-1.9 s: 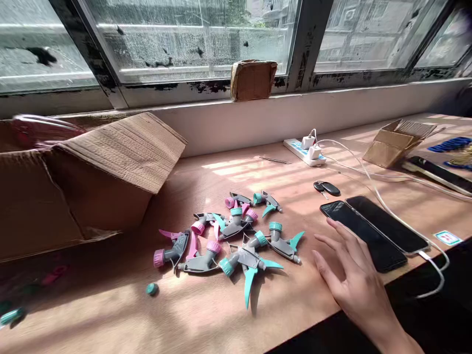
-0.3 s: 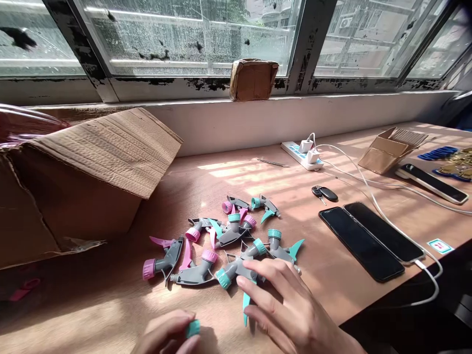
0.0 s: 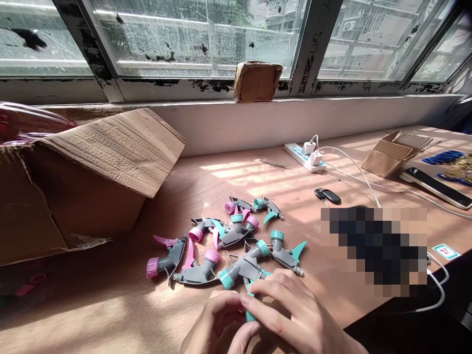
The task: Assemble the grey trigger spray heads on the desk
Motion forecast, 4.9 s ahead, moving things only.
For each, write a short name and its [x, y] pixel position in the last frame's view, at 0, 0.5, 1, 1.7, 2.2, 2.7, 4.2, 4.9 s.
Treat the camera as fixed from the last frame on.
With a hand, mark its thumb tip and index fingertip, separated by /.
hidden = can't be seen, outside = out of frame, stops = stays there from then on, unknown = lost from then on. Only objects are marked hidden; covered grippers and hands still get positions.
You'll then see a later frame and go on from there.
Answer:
grey spray head with teal trigger: [245, 271] [245, 271] [232, 286] [209, 312] [231, 332] [231, 334] [233, 335] [233, 330]
small teal nozzle cap: hidden [258, 299] [273, 273] [257, 311] [267, 327] [262, 331] [266, 341] [264, 332]
right hand: [268, 326]/[242, 302] [269, 304]/[255, 294] [274, 282]/[271, 267] [256, 318]/[252, 310] [260, 347]/[263, 315] [260, 349]/[249, 319] [263, 350]/[268, 347] [261, 347]/[257, 330]

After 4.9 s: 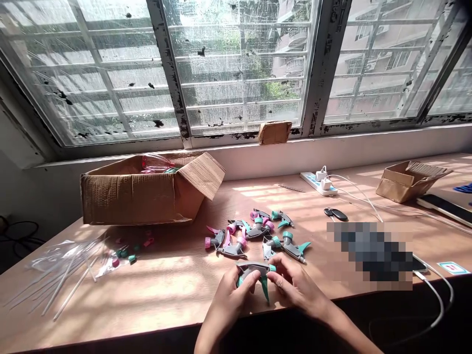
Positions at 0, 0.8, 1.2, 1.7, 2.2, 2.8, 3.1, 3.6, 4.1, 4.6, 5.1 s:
grey spray head with teal trigger: [255, 270] [258, 271] [259, 274] [259, 274] [261, 278] [260, 280] [259, 278] [257, 274] [188, 272] [174, 279] [174, 279]
small teal nozzle cap: [272, 268] [274, 270] [277, 275] [276, 274] [277, 276] [278, 280] [277, 277] [275, 272] [202, 257] [189, 265] [189, 265]
small teal nozzle cap: [132, 259] [132, 259] [132, 259] [132, 259] [132, 259] [132, 259] [132, 259] [132, 259] [132, 259] [138, 261] [144, 263]
left hand: [258, 271]/[260, 273] [261, 273]/[263, 276] [262, 277]/[264, 279] [262, 275]/[262, 283] [262, 276]/[259, 295] [268, 284]/[270, 288] [262, 278]/[261, 295] [263, 276]/[263, 278] [190, 281]/[195, 266] [140, 263]/[140, 256] [149, 268]/[149, 258]
right hand: [269, 272]/[269, 275] [276, 266]/[278, 283] [275, 270]/[281, 291] [275, 275]/[277, 286] [276, 279]/[277, 286] [277, 270]/[284, 294] [275, 282]/[275, 287] [274, 269]/[282, 286] [271, 268]/[275, 283] [267, 272]/[264, 284] [270, 268]/[262, 258]

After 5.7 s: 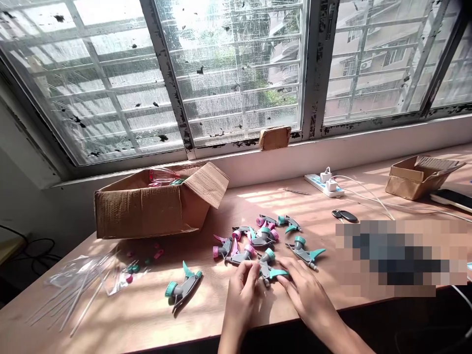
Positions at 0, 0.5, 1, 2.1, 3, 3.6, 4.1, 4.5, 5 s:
grey spray head with teal trigger: [267, 267] [274, 261] [273, 268] [285, 272] [281, 269] stops
small teal nozzle cap: [211, 274] [259, 273] [263, 276] [262, 275] [260, 270] [262, 269] [265, 268] stops
left hand: [259, 264]/[262, 274] [266, 274]/[262, 269] [270, 279]/[266, 276] [267, 277]/[266, 271] [255, 267]/[257, 263] [263, 274]/[263, 264] [264, 275]/[262, 269] [267, 275]/[268, 270] [268, 277]/[265, 264]
right hand: [282, 275]/[273, 263] [284, 276]/[280, 271] [287, 294]/[275, 281] [294, 276]/[284, 266] [287, 277]/[290, 285] [286, 274]/[289, 283] [290, 272]/[291, 282] stops

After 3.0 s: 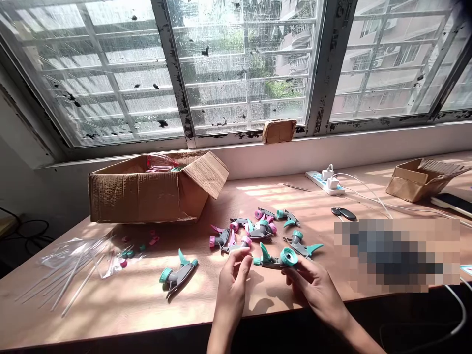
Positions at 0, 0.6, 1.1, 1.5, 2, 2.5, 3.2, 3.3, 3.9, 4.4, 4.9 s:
small teal nozzle cap: [257, 261] [259, 260] [262, 259] [261, 263] [263, 260] [262, 259] [261, 266] stops
left hand: [252, 258]/[254, 254] [260, 265]/[260, 255] [261, 266]/[259, 260] [264, 266]/[264, 261] [265, 269]/[262, 255] [265, 270]/[264, 262] [259, 261]/[263, 266] [258, 259]/[262, 273] [263, 268]/[268, 273] [257, 258]/[259, 278] [263, 266]/[268, 271]
right hand: [284, 269]/[286, 277] [282, 266]/[285, 275] [287, 264]/[287, 274] [287, 264]/[288, 276] [288, 263]/[288, 274] [287, 263]/[290, 279] [287, 266]/[288, 276] [287, 267]/[288, 276] [288, 264]/[294, 285] [287, 266]/[289, 280] [287, 261]/[296, 282]

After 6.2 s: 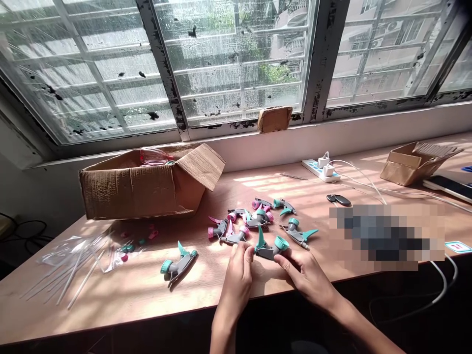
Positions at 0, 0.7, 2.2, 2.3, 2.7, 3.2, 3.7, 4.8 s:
grey spray head with teal trigger: [268, 251] [215, 257] [203, 252] stops
grey spray head with teal trigger: [297, 235] [297, 235] [296, 233] [297, 233] [306, 231] [292, 226] [297, 231] [297, 231]
grey spray head with pink trigger: [235, 237] [235, 237] [235, 237] [235, 237] [235, 237] [235, 237] [243, 244] [266, 251]
small teal nozzle cap: [253, 252] [202, 254] [196, 263] stops
small pink nozzle cap: [124, 258] [124, 258] [138, 255] [137, 247] [234, 255] [237, 248] [233, 247] [255, 253]
left hand: [251, 246]/[255, 259] [204, 254]/[203, 246] [137, 254]/[136, 250] [142, 247]/[133, 242] [235, 258]/[233, 256] [237, 252]/[238, 252] [234, 254]/[235, 248] [253, 256]/[261, 258]
right hand: [276, 255]/[279, 270] [275, 257]/[269, 243] [296, 243]/[295, 233] [295, 243]/[296, 232] [297, 241]/[300, 235] [287, 238]/[286, 219] [248, 264]/[244, 251] [274, 258]/[264, 253]

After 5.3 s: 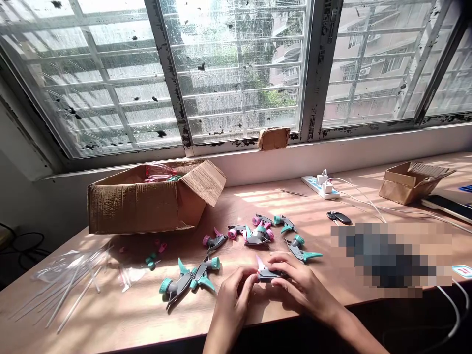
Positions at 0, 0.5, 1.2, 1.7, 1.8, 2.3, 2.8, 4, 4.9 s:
left hand: [254, 276]/[259, 274] [258, 279]/[260, 274] [252, 272]/[255, 275] [260, 281]/[257, 273] [255, 274]/[258, 277] [258, 279]/[258, 276] [260, 282]/[259, 282] [253, 274]/[258, 294] [257, 278]/[256, 293]
right hand: [276, 278]/[267, 273] [277, 277]/[269, 272] [277, 279]/[268, 273] [278, 280]/[268, 267] [279, 281]/[270, 268] [279, 282]/[269, 269] [279, 283]/[267, 270] [280, 287]/[271, 274] [277, 290]/[271, 281]

